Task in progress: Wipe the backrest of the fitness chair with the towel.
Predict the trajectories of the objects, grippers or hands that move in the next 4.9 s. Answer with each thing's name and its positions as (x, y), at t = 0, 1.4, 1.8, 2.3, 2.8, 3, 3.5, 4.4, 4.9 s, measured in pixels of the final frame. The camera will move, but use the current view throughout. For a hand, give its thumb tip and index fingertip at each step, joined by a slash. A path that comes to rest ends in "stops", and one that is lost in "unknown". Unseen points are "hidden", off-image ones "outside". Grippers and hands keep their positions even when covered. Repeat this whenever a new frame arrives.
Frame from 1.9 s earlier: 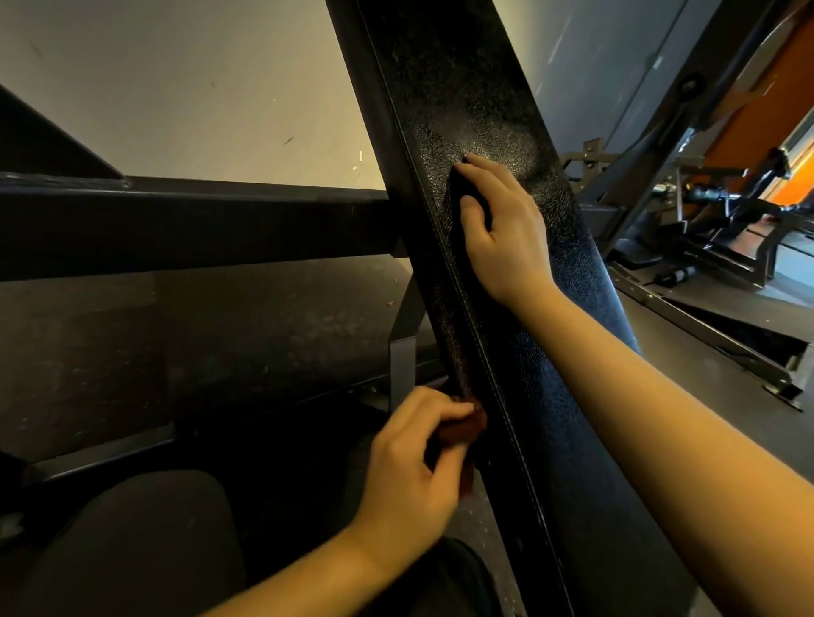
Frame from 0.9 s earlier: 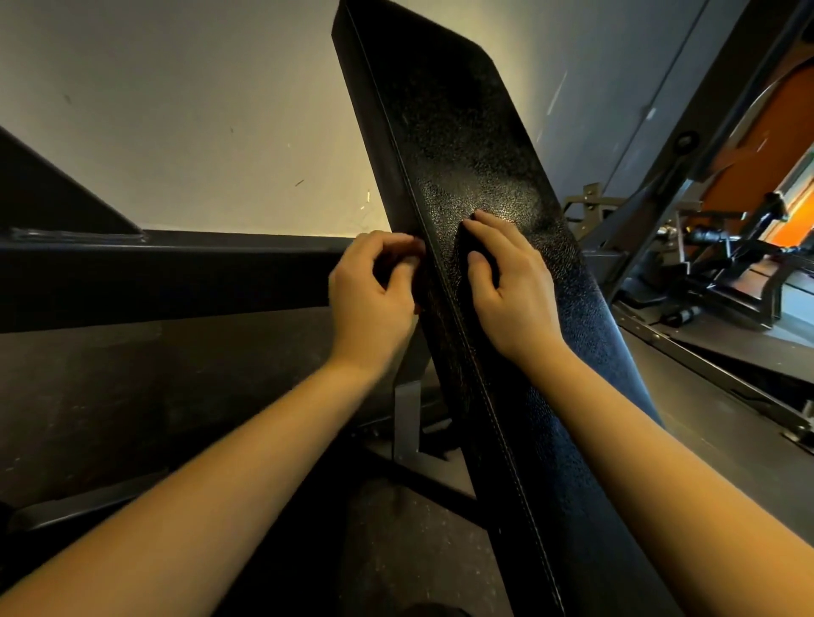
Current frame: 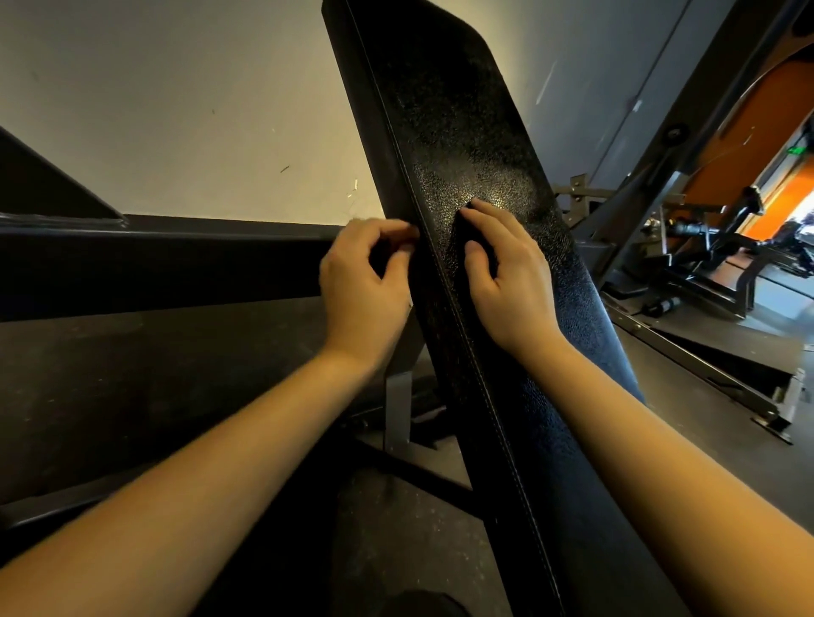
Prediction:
small dark red towel: (396, 252) (460, 495) (371, 203) (404, 276) (397, 262) (470, 396) (460, 445) (389, 349) (454, 343)
left hand: (402, 248)/(411, 230) (473, 487)/(489, 470) (360, 181)/(317, 157) (411, 292)/(395, 264) (396, 261)/(394, 240) (475, 389)/(469, 369) (470, 439)/(466, 419) (368, 351)/(356, 320) (452, 372)/(465, 336)
right hand: (471, 243)/(463, 210) (472, 243)/(465, 212) (515, 343)/(507, 309) (516, 361)/(506, 323) stops

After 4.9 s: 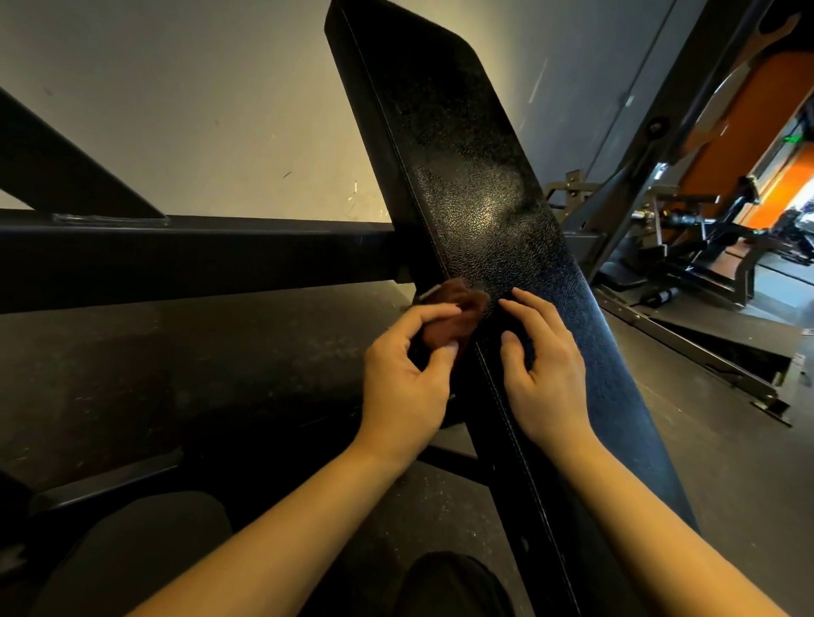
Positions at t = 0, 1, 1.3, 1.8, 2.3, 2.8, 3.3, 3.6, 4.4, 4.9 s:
small dark red towel: (452, 315) (469, 498) (445, 430) outside outside outside outside outside (512, 539) outside
left hand: (451, 341)/(461, 308) (457, 483)/(467, 441) (451, 400)/(449, 370) (527, 573)/(525, 558) (543, 615)/(547, 611) outside (542, 598)/(557, 603) outside (523, 535)/(528, 519) outside
right hand: (506, 333)/(499, 301) (518, 347)/(510, 316) (552, 445)/(544, 397) (558, 444)/(547, 397) stops

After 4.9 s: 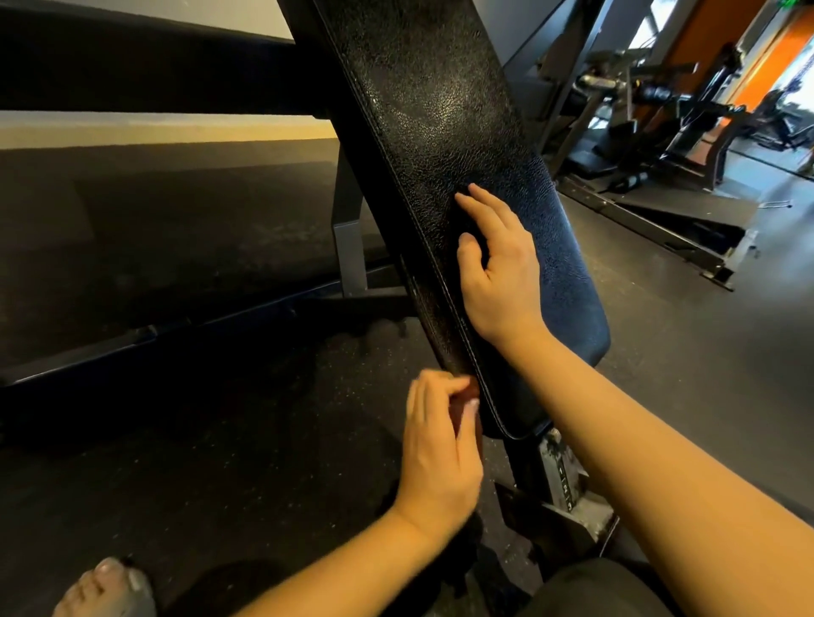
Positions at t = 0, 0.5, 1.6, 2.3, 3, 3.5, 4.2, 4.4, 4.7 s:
small dark red towel: (463, 405) (384, 276) (395, 290) (379, 276) (404, 364) (381, 343) (335, 348) (345, 362) (388, 384)
left hand: (470, 393)/(473, 380) (376, 270)/(344, 241) (419, 283)/(403, 263) (392, 280)/(388, 253) (389, 343)/(409, 315) (369, 311)/(353, 300) (324, 278)/(331, 287) (350, 280)/(349, 304) (370, 422)/(391, 303)
right hand: (465, 237)/(458, 197) (469, 238)/(462, 198) (468, 238)/(461, 200) (469, 236)/(461, 200) (475, 254)/(458, 251) (404, 349)/(403, 348) (417, 320)/(432, 308) (383, 338)/(383, 333) (416, 334)/(424, 327)

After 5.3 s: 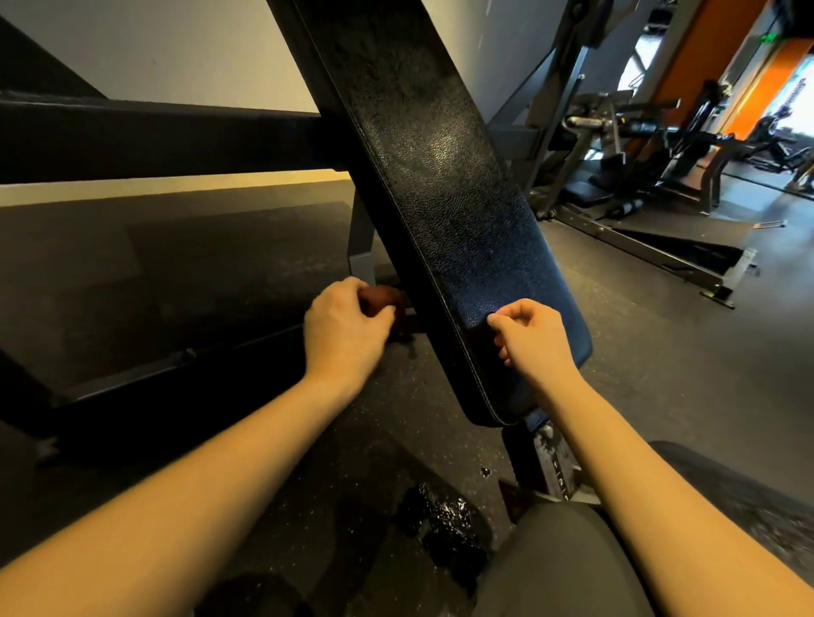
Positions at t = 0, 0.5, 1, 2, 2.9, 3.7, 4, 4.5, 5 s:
small dark red towel: (385, 305) (436, 360) (427, 344) (438, 337) outside outside outside outside outside
left hand: (390, 304)/(374, 294) (432, 349)/(427, 342) (441, 341)/(436, 334) (438, 315)/(440, 311) outside outside outside outside outside
right hand: (489, 320)/(494, 325) (493, 320)/(497, 328) (489, 324)/(495, 329) (493, 294)/(493, 289) outside outside outside stops

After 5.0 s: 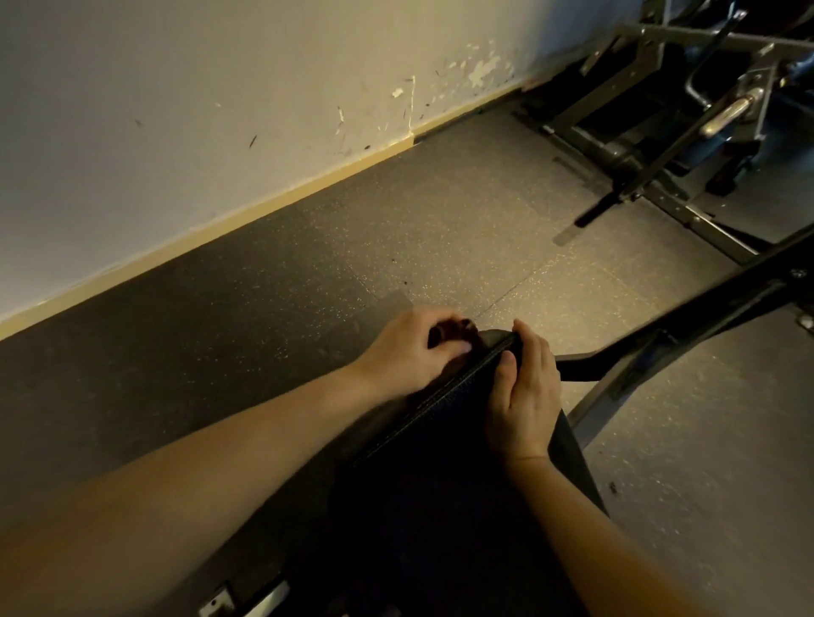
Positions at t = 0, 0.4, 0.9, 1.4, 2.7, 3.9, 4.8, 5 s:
small dark red towel: (453, 337) (402, 384) (418, 364) (453, 341) (355, 401) (420, 362) (449, 327) (470, 329)
left hand: (465, 353)/(468, 342) (423, 393)/(428, 380) (436, 372)/(440, 365) (469, 351)/(472, 345) (376, 414)/(386, 403) (404, 383)/(427, 354) (457, 331)/(446, 322) (465, 351)/(462, 332)

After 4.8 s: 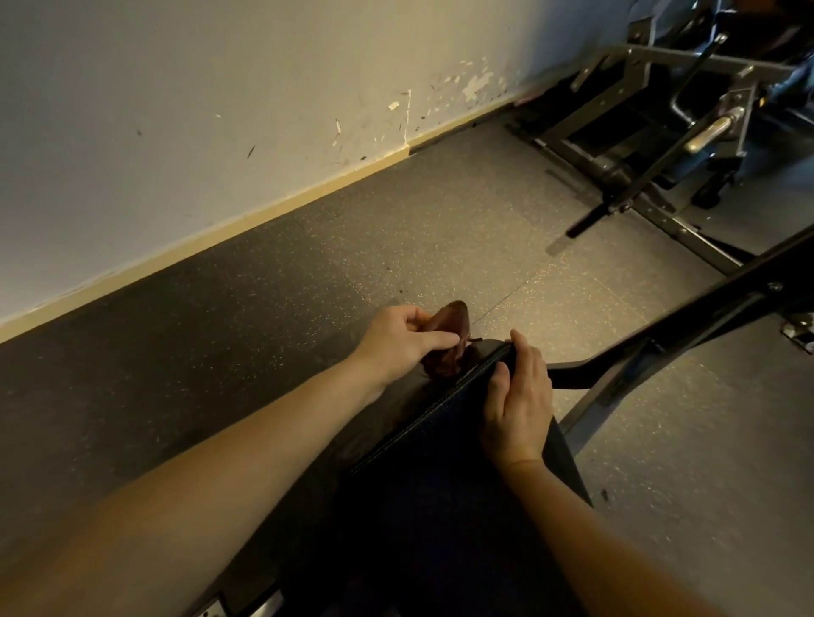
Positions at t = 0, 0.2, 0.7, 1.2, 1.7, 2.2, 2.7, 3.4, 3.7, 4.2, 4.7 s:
small dark red towel: (446, 337) (467, 339) (478, 355) (473, 330) (438, 376) (331, 466) (527, 517) (597, 389) (535, 358) (526, 342) (514, 347)
left hand: (454, 341)/(444, 333) (462, 360)/(460, 342) (457, 362)/(478, 340) (447, 336)/(463, 318) (411, 393)/(429, 376) (319, 459)/(342, 448) (508, 483)/(536, 492) (533, 399)/(484, 341) (526, 397)/(474, 341) (521, 395)/(471, 338) (515, 408)/(483, 366)
right hand: (502, 361)/(514, 331) (501, 362)/(514, 332) (501, 365)/(513, 333) (501, 361)/(513, 333) (503, 362)/(516, 333) (500, 358)/(513, 331) (502, 614)/(527, 500) (600, 374)/(591, 366) (538, 356)/(524, 344) (528, 338)/(515, 326) (512, 335)/(499, 325)

